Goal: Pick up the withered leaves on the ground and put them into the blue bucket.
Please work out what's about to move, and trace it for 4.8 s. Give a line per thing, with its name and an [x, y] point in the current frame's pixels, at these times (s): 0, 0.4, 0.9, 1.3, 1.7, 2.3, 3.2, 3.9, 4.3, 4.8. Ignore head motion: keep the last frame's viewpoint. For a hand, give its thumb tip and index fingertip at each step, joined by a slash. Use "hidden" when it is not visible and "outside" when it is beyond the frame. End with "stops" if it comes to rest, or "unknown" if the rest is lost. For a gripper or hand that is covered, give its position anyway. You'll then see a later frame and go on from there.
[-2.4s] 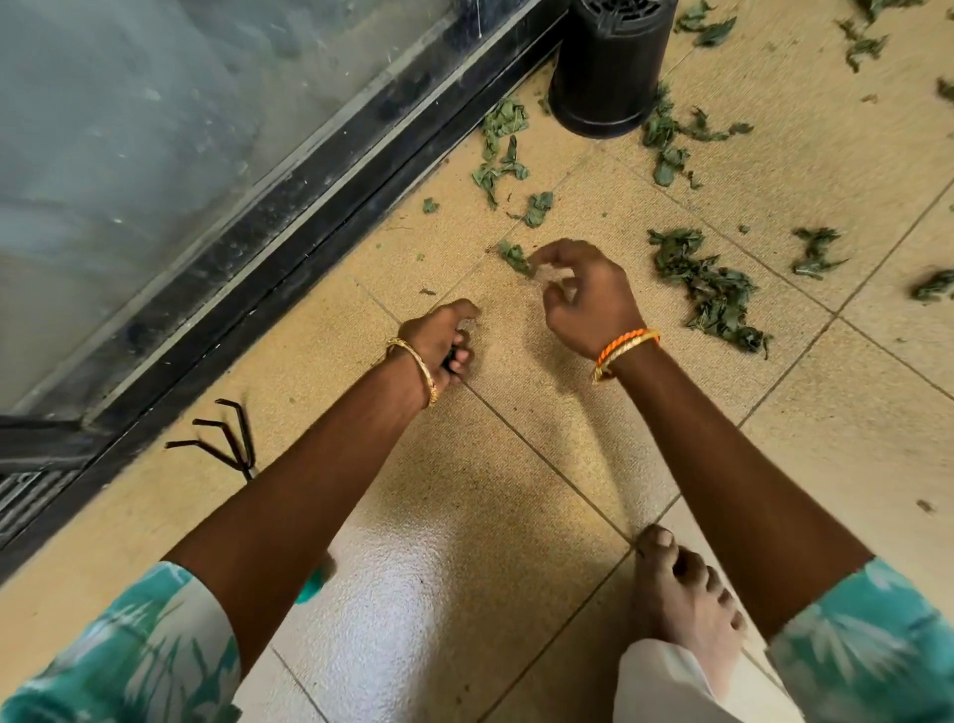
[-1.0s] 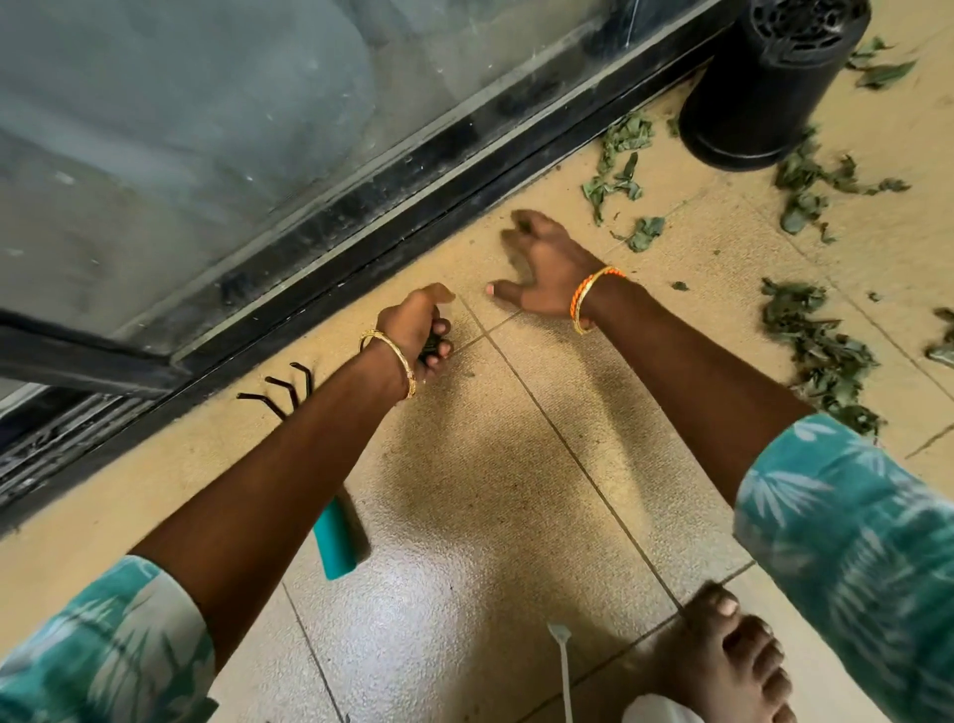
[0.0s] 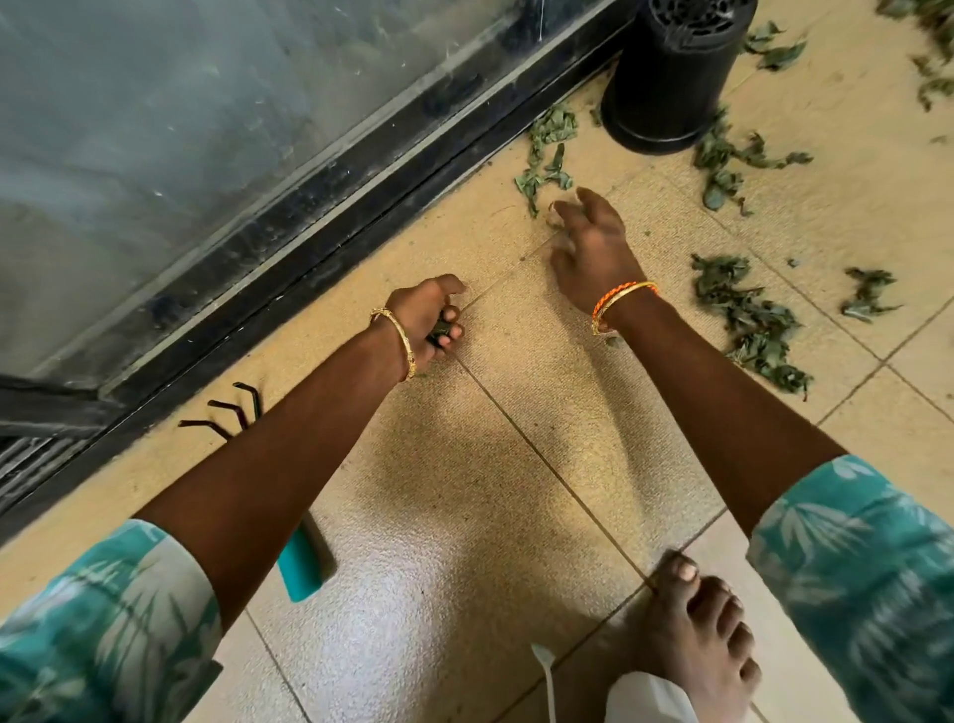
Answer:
bunch of withered green leaves: [441, 328] [449, 329] [446, 305] [443, 307] [483, 306] [478, 313] [502, 318] [620, 410] [635, 369] [630, 354]
left hand: [464, 296]/[445, 304] [469, 291]/[480, 307] [464, 265]/[449, 282] [467, 268]/[460, 282] [486, 264]/[504, 286] [479, 290]/[485, 303] [513, 300]/[530, 309] [648, 362]/[662, 385] [663, 352]/[677, 359] [664, 314]/[659, 336]
right hand: [561, 251]/[554, 218] [531, 276]/[521, 267] [526, 207]/[532, 160] [559, 209]/[542, 201] [501, 291]/[491, 259] [529, 309]/[491, 284] [595, 318]/[595, 284] [682, 387]/[695, 361] [743, 330]/[752, 291] [813, 263]/[804, 242]

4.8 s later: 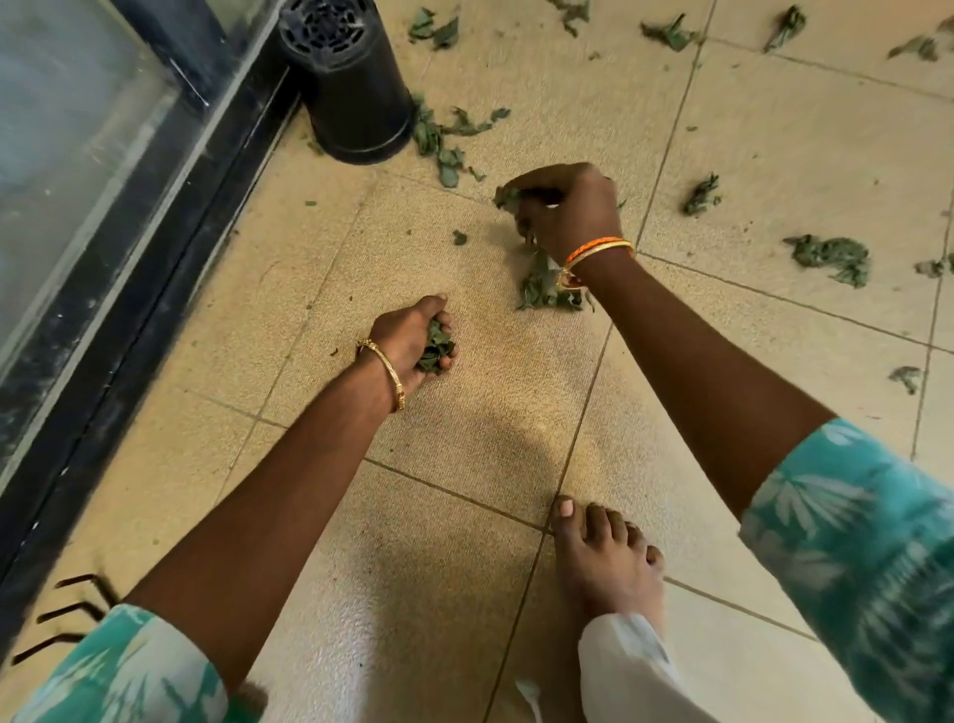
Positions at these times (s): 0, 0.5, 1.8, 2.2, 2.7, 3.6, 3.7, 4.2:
bunch of withered green leaves: [435, 346] [470, 374] [419, 357] [375, 358] [371, 382] [470, 378] [478, 363] [457, 351]
left hand: [447, 297]/[447, 320] [470, 308]/[504, 345] [406, 327]/[430, 341] [373, 324]/[378, 328] [368, 351]/[388, 351] [470, 305]/[505, 337] [461, 297]/[487, 331] [449, 296]/[455, 326]
right hand: [532, 201]/[517, 188] [488, 357]/[469, 337] [527, 292]/[521, 257] [446, 294]/[458, 216] [482, 337]/[475, 323] [475, 360]/[478, 306] [497, 325]/[505, 275] [507, 318]/[501, 266]

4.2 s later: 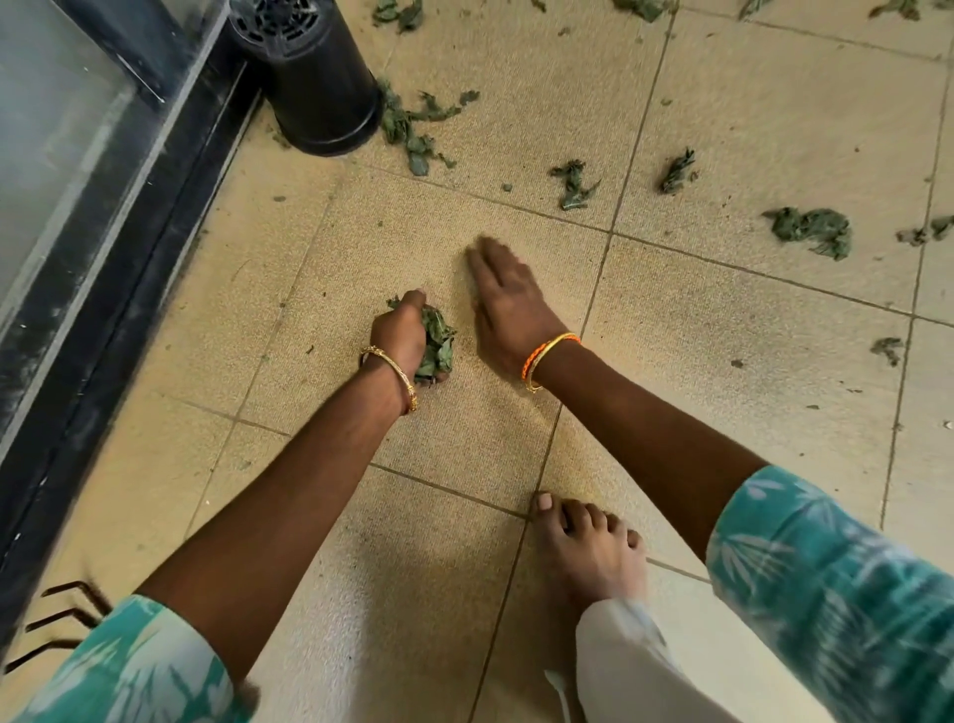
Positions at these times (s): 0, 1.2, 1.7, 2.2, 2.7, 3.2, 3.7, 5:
bunch of withered green leaves: [434, 343] [542, 301] [525, 230] [485, 215] [564, 189] [650, 185] [719, 229] [757, 265]
left hand: [423, 288]/[430, 318] [561, 254]/[570, 270] [539, 175]/[539, 207] [486, 158]/[488, 187] [575, 119]/[589, 163] [663, 154]/[676, 166] [745, 194]/[762, 229] [795, 248]/[802, 257]
right hand: [483, 308]/[475, 254] [579, 258]/[558, 253] [660, 182]/[647, 173] [580, 208]/[563, 201] [594, 130]/[602, 117] [762, 194]/[784, 179] [818, 245]/[805, 231] [858, 255]/[863, 232]

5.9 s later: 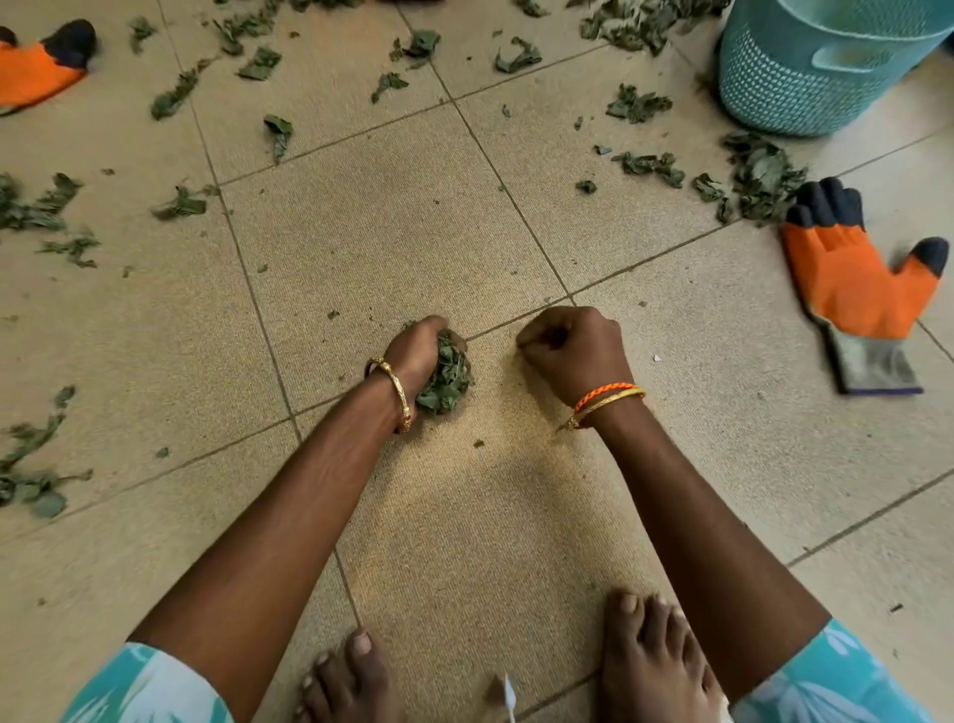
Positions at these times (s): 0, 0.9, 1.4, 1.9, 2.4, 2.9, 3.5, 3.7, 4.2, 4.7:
bunch of withered green leaves: [444, 376] [452, 301] [476, 286] [484, 277] [570, 255] [629, 277] [616, 259] [610, 229] [630, 217] [639, 244]
orange and black gardening glove: [856, 286] [856, 286] [856, 286] [856, 286] [864, 289] outside outside stops
left hand: [442, 317]/[464, 354] [472, 257]/[473, 281] [482, 250]/[496, 262] [500, 212]/[527, 246] [595, 213]/[595, 234] [673, 231]/[649, 259] [661, 211]/[621, 236] [644, 184]/[616, 212] [650, 181]/[655, 194] [660, 207]/[663, 222]
right hand: [536, 344]/[521, 342] [565, 190]/[635, 150] [610, 186]/[597, 174] [505, 237]/[512, 196] [769, 256]/[797, 247] outside [751, 220]/[824, 200] [713, 201]/[742, 180] [804, 178]/[816, 147] [671, 232]/[669, 211]

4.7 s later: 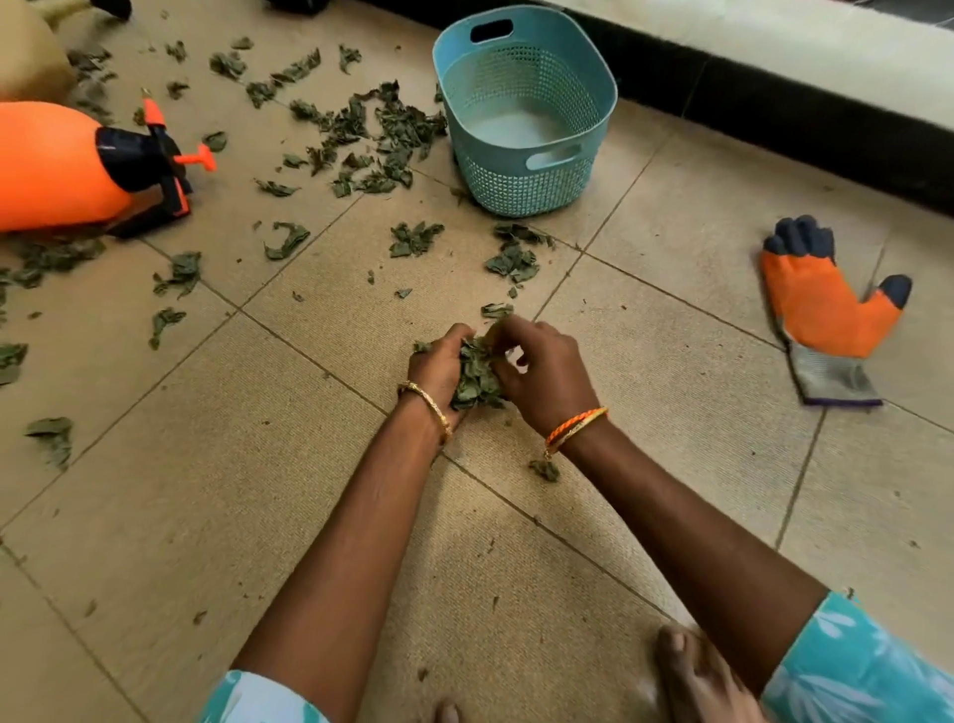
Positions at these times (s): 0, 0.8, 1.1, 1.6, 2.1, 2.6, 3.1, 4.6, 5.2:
bunch of withered green leaves: [475, 373] [410, 395] [413, 405] [449, 397] [425, 393] [452, 389] [430, 372] [339, 362] [278, 392]
small clump of withered green leaves: [414, 239] [414, 239] [414, 239] [414, 239] [414, 239] [414, 239] [414, 239] [398, 259] [428, 243]
left hand: [475, 334]/[485, 345] [403, 364]/[406, 376] [415, 372]/[416, 382] [455, 347]/[461, 365] [428, 353]/[429, 366] [451, 348]/[462, 353] [424, 340]/[436, 347] [326, 328]/[329, 333] [229, 340]/[236, 339]
right hand: [494, 359]/[482, 343] [552, 450]/[538, 444] [543, 418]/[542, 413] [501, 310]/[499, 299] [515, 311]/[500, 300] [473, 359]/[448, 324] [518, 284]/[525, 243] [400, 252]/[387, 249] [410, 214]/[400, 209]

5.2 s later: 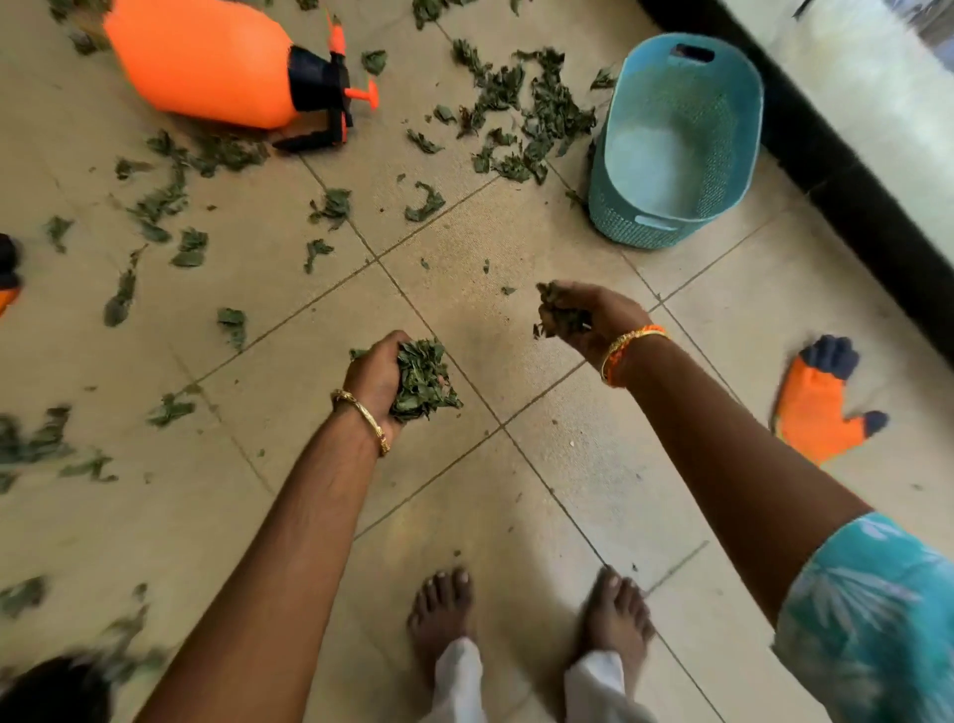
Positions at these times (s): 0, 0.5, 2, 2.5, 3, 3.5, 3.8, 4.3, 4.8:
bunch of withered green leaves: [422, 379] [243, 670] hidden hidden outside outside stops
small clump of withered green leaves: [560, 315] hidden hidden hidden outside hidden hidden hidden hidden

